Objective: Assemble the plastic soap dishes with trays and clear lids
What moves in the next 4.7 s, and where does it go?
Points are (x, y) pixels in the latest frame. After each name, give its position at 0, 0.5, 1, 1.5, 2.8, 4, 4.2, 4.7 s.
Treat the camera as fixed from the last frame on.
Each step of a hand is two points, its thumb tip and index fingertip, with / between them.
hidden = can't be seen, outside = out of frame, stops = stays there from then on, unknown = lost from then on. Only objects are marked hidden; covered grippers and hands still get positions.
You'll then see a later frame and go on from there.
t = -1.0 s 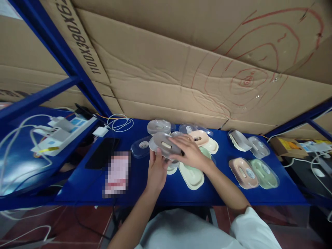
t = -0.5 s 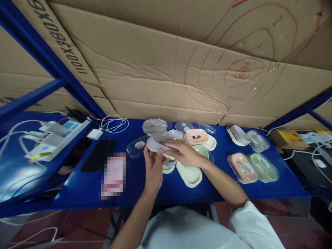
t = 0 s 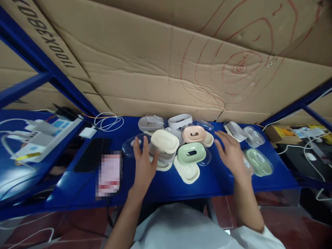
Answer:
clear lid with sticker: (246, 163) (224, 143) (221, 140) stops
pink slotted soap dish insert: (238, 165) (238, 165) (215, 162) (206, 141) stops
cream soap dish tray: hidden hidden hidden (217, 164) (217, 164) (220, 173) (220, 170) (187, 133)
green slotted soap dish insert: (258, 163) (258, 163) (258, 163) (258, 163) (240, 152) (208, 123) stops
cream soap dish tray: hidden hidden hidden hidden (231, 161) (232, 159) (230, 155) (192, 116)
left hand: (159, 151)/(146, 137) (166, 181)/(169, 171) (173, 182)/(177, 177) stops
right hand: (214, 142)/(213, 133) (226, 151)/(223, 144) (216, 173)/(218, 164) (225, 154)/(227, 143) (240, 160)/(242, 156) (225, 165)/(228, 163) (225, 162)/(228, 159) (197, 120)/(198, 113)

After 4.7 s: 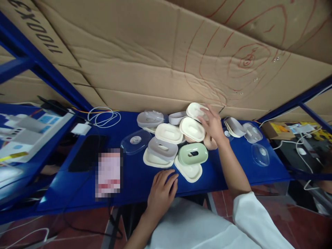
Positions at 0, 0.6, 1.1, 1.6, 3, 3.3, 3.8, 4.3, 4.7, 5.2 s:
cream soap dish tray: (190, 172) (190, 172) (190, 172) (190, 172) (190, 172) (190, 172) (190, 172) (183, 183) (172, 188) (176, 188)
cream soap dish tray: (192, 129) (192, 155) (192, 155) (192, 155) (192, 155) (192, 155) (192, 159) (206, 159) (190, 183) (234, 171)
cream soap dish tray: (197, 111) (203, 117) stops
gray soap dish with cream tray: (234, 127) (227, 122) (223, 125) stops
gray slotted soap dish insert: (252, 133) (252, 133) (248, 133) (246, 134) (217, 123) (180, 117) stops
clear lid with sticker: (253, 131) (253, 131) (249, 131) (247, 132) (218, 117) (182, 114) hidden hidden hidden hidden
left hand: (174, 179)/(179, 175) (175, 178)/(179, 174) (177, 181)/(182, 175) (176, 180)/(181, 177) (176, 179)/(180, 176) (176, 180)/(180, 176) (175, 178)/(178, 170) (181, 192)/(184, 190) (169, 196)/(171, 188) (169, 197)/(171, 196)
right hand: (201, 116)/(201, 109) (229, 126)/(230, 122) (246, 134)/(254, 130) (248, 132)/(251, 129) (216, 136)/(216, 129) (192, 127)/(186, 122) (199, 174)/(196, 162) (204, 168)/(204, 163) (194, 194)/(190, 190) (233, 179)/(235, 170)

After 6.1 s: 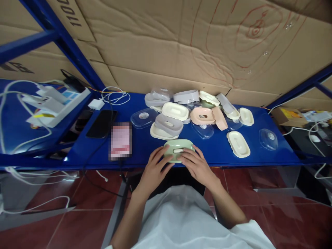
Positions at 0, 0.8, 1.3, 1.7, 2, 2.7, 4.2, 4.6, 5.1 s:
gray slotted soap dish insert: (169, 124) (169, 124) (169, 124) (169, 124) (169, 124) (169, 124) (169, 124) (173, 135) (173, 143)
cream soap dish tray: (162, 133) (162, 133) (162, 133) (162, 133) (162, 133) (162, 133) (162, 133) (167, 147) (176, 153)
green slotted soap dish insert: (178, 149) (173, 154) (171, 152) (170, 150) (170, 151) (180, 151) (132, 110) stops
clear lid with sticker: (144, 117) (144, 117) (139, 118) (163, 132) (172, 149) (180, 150) (132, 108) stops
left hand: (171, 163)/(174, 156) (166, 165)/(167, 163) (166, 163)/(167, 160) (165, 162)/(160, 146) (166, 163)/(157, 144) (172, 164)/(173, 147) (145, 127)/(146, 119) (163, 149)/(165, 141) (170, 154)/(173, 147)
right hand: (183, 164)/(175, 161) (172, 134)/(169, 132) (146, 127)/(133, 113) (164, 150)/(157, 131) (174, 164)/(168, 146) (181, 167)/(173, 156) (186, 152)/(182, 140) (178, 147)/(173, 141) (199, 141)/(204, 130)

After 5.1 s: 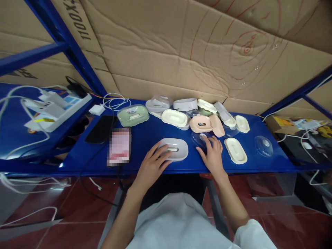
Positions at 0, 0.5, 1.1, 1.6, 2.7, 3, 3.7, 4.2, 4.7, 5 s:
gray slotted soap dish insert: (173, 149) (172, 150) (175, 154) stops
clear lid with sticker: (202, 139) (203, 145) (185, 149) (173, 151) stops
left hand: (169, 160)/(173, 152) (169, 162)/(170, 155) (170, 164)/(166, 144) (168, 163)/(166, 145) (169, 164)/(165, 146) (169, 165)/(165, 147) (168, 165)/(165, 148) (167, 167)/(166, 150) (167, 167)/(168, 154) (168, 166)/(168, 155)
right hand: (198, 147)/(203, 137) (182, 161)/(176, 154) (184, 152)/(183, 143) (174, 163)/(165, 154) (172, 165)/(164, 156) (172, 165)/(164, 158) (175, 165)/(164, 160) (175, 167)/(165, 162) (177, 167)/(172, 153) (177, 166)/(171, 153)

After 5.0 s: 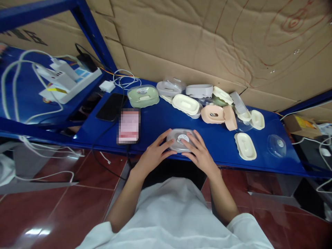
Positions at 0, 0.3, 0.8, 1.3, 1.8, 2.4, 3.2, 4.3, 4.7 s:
gray slotted soap dish insert: (181, 141) (181, 140) (157, 113) stops
cream soap dish tray: (186, 104) (186, 104) (186, 104) (185, 137) (181, 144) (184, 149) hidden hidden hidden
pink slotted soap dish insert: (213, 114) (213, 114) (213, 114) (213, 114) (190, 133) (184, 138) (184, 138) (184, 138) (182, 136)
clear lid with sticker: (182, 139) (181, 138) (157, 111) stops
clear lid with sticker: hidden hidden hidden hidden hidden hidden (189, 150) (185, 136) (183, 134)
left hand: (175, 152)/(176, 142) (175, 150)/(174, 140) (162, 129)/(158, 115) (177, 147)/(181, 140) (177, 148)/(179, 133) (177, 148)/(179, 144) (175, 147)/(174, 129) (175, 147)/(176, 134) (174, 146)/(175, 133)
right hand: (184, 153)/(180, 140) (183, 151)/(180, 138) (191, 127)/(189, 115) (198, 144)/(194, 132) (193, 145)/(188, 137) (199, 112)/(194, 103) (193, 155)/(191, 143) (188, 155)/(185, 139) (192, 148)/(181, 140)

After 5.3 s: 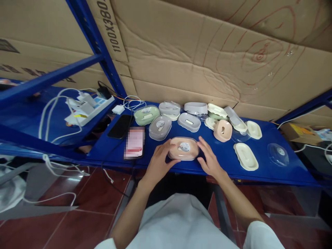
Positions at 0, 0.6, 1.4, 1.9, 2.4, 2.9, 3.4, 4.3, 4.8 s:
pink slotted soap dish insert: (184, 149) (150, 113) stops
gray slotted soap dish insert: (196, 108) (196, 108) (196, 108) (200, 108) (214, 146) (217, 146) (215, 145) (215, 145) (217, 152)
clear lid with sticker: (184, 147) (149, 111) stops
gray slotted soap dish insert: (189, 122) (190, 120) (202, 128) stops
cream soap dish tray: hidden (187, 127) (185, 147) (185, 148) (185, 150) (185, 151) (180, 147) (184, 150) (188, 156)
clear lid with sticker: hidden hidden hidden hidden (203, 118) (203, 118) (205, 118) (188, 142) (193, 139)
left hand: (176, 158)/(173, 145) (146, 119)/(139, 103) (181, 156)/(182, 153) (180, 157)/(181, 154) (180, 158)/(181, 155) (180, 159)/(180, 157) (180, 157)/(179, 155) (180, 157)/(180, 141) (179, 164)/(179, 164)
right hand: (196, 158)/(196, 143) (191, 136)/(190, 124) (203, 133)/(197, 127) (203, 119)/(201, 115) (217, 160)/(215, 154) (222, 158)/(217, 151) (200, 120)/(204, 118) (198, 155)/(194, 144) (219, 164)/(213, 158)

